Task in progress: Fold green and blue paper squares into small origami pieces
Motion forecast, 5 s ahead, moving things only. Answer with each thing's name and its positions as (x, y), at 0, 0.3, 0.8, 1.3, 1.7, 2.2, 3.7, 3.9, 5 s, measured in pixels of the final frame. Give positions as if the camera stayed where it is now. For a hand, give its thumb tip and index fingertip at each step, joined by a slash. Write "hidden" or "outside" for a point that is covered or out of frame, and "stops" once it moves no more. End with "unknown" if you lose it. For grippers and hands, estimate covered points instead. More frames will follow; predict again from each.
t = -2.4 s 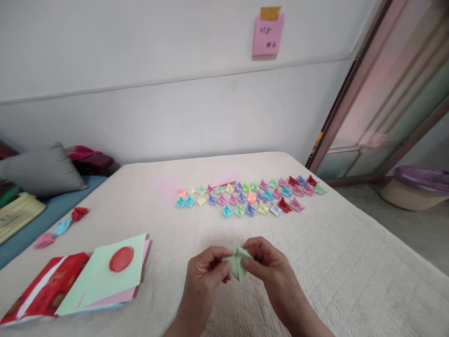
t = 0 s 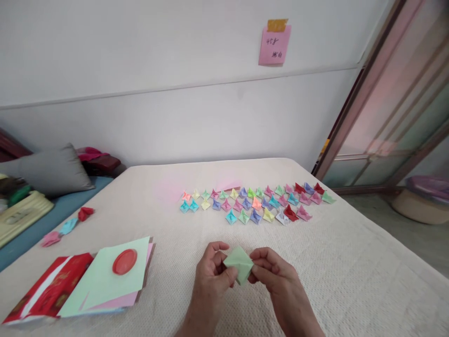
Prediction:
light green origami paper: (239, 263) (238, 261) (241, 262) (240, 261) (239, 263) (239, 264) (241, 265) (242, 267) (245, 273)
left hand: (238, 267)/(229, 250) (238, 265)/(228, 248) (239, 264)/(230, 247) (240, 262)/(240, 262) (240, 262)/(238, 272) (228, 251)/(231, 274) (241, 271)/(240, 269) (242, 270)/(240, 270) (239, 274)/(233, 280)
right hand: (251, 265)/(252, 261) (250, 255)/(246, 266) (245, 262)/(245, 271) (241, 265)/(245, 275) (243, 261)/(240, 277) (240, 263)/(253, 283) (248, 267)/(249, 269) (248, 268)/(249, 271) (254, 269)/(254, 264)

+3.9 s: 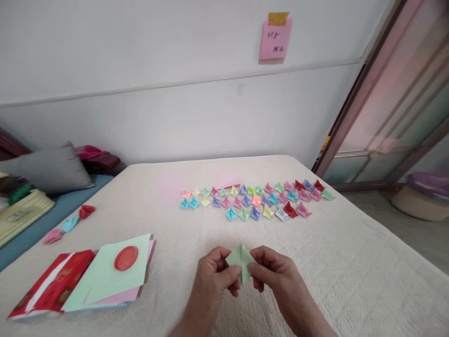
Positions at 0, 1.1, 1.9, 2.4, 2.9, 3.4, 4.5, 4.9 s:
light green origami paper: (241, 262) (244, 268) (245, 271) (245, 271) (242, 271) (247, 268) (241, 263) (241, 261)
left hand: (242, 266)/(240, 266) (238, 269)/(232, 275) (244, 274)/(236, 262) (240, 264)/(243, 273) (245, 269)/(248, 278) (240, 265)/(251, 267) (247, 267)/(246, 278) (245, 265)/(245, 275)
right hand: (247, 264)/(249, 266) (254, 265)/(253, 259) (252, 269)/(254, 275) (250, 270)/(255, 279) (248, 269)/(249, 274) (254, 264)/(255, 273) (251, 258)/(253, 269) (252, 258)/(253, 263)

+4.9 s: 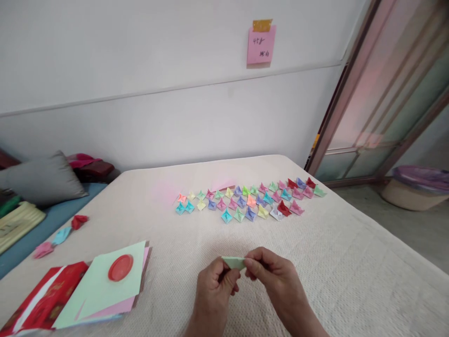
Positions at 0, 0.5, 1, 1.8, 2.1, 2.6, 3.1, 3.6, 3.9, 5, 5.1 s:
light green origami paper: (235, 263) (233, 266) (245, 260) (242, 280) (240, 277) (237, 268) (237, 272) (237, 269) (235, 272) (232, 264) (231, 264)
left hand: (238, 267)/(239, 277) (233, 266)/(236, 273) (234, 262)/(237, 272) (241, 272)/(242, 280) (238, 267)/(233, 276) (236, 272)/(233, 278) (237, 267)/(232, 276) (238, 268)/(230, 273) (237, 272)/(231, 272) (234, 269)/(229, 264) (234, 268)/(227, 263)
right hand: (245, 259)/(246, 264) (245, 269)/(239, 272) (245, 262)/(248, 276) (248, 281)/(243, 280) (242, 274)/(244, 275) (242, 271)/(251, 278) (240, 270)/(251, 273) (240, 272)/(247, 267) (235, 272)/(242, 269) (240, 270)/(234, 272) (239, 268)/(235, 270)

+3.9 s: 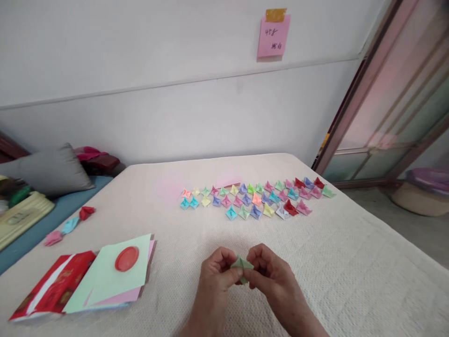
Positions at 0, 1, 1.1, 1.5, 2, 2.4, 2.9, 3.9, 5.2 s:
light green origami paper: (242, 269) (239, 261) (238, 261) (240, 260) (243, 263) (241, 264) (246, 257) (241, 262) (241, 264)
left hand: (244, 269)/(239, 268) (242, 266)/(237, 260) (242, 264)/(235, 259) (241, 264)/(233, 254) (241, 265)/(236, 255) (235, 255)/(229, 249) (239, 273)/(252, 262) (241, 264)/(238, 264) (241, 265)/(235, 253)
right hand: (243, 268)/(249, 266) (248, 267)/(242, 268) (246, 265)/(242, 267) (243, 263)/(248, 277) (243, 268)/(251, 282) (241, 264)/(247, 281) (247, 257)/(260, 278) (242, 267)/(238, 261) (251, 271)/(245, 263)

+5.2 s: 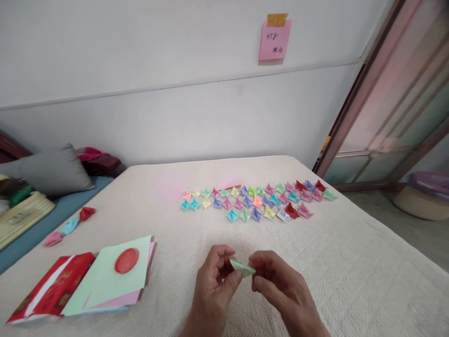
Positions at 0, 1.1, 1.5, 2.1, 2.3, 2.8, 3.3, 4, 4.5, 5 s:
light green origami paper: (242, 268) (238, 276) (239, 268) (241, 268) (241, 266) (243, 269) (247, 273) (242, 264) (241, 261) (241, 257)
left hand: (242, 268)/(237, 256) (237, 261)/(235, 279) (240, 262)/(236, 260) (236, 264)/(240, 258) (236, 262)/(236, 266) (237, 261)/(241, 263) (241, 272)/(250, 271) (237, 268)/(245, 274) (230, 257)/(231, 258) (225, 251)/(228, 255)
right hand: (252, 275)/(246, 267) (240, 274)/(249, 294) (242, 264)/(243, 281) (245, 262)/(255, 281) (248, 254)/(249, 279) (251, 265)/(253, 268) (254, 267)/(247, 271) (250, 270)/(243, 275) (254, 264)/(252, 272) (260, 255)/(260, 264)

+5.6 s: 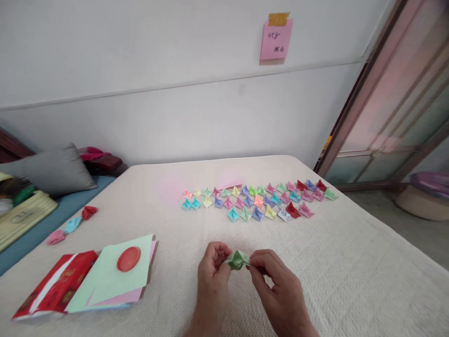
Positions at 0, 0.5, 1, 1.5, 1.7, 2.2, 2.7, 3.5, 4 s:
light green origami paper: (237, 260) (241, 265) (238, 262) (244, 266) (243, 263) (246, 264) (234, 261) (238, 272) (240, 270)
left hand: (233, 261)/(231, 253) (233, 259)/(234, 253) (231, 254)/(231, 250) (237, 257)/(235, 251) (238, 258)/(236, 250) (241, 266)/(238, 249) (230, 256)/(230, 249) (236, 271)/(236, 250) (240, 269)/(238, 252)
right hand: (253, 266)/(250, 273) (254, 272)/(251, 264) (253, 276)/(250, 267) (244, 269)/(238, 263) (245, 268)/(239, 265) (251, 264)/(245, 271) (248, 271)/(236, 267) (243, 262)/(240, 271) (248, 260)/(246, 271)

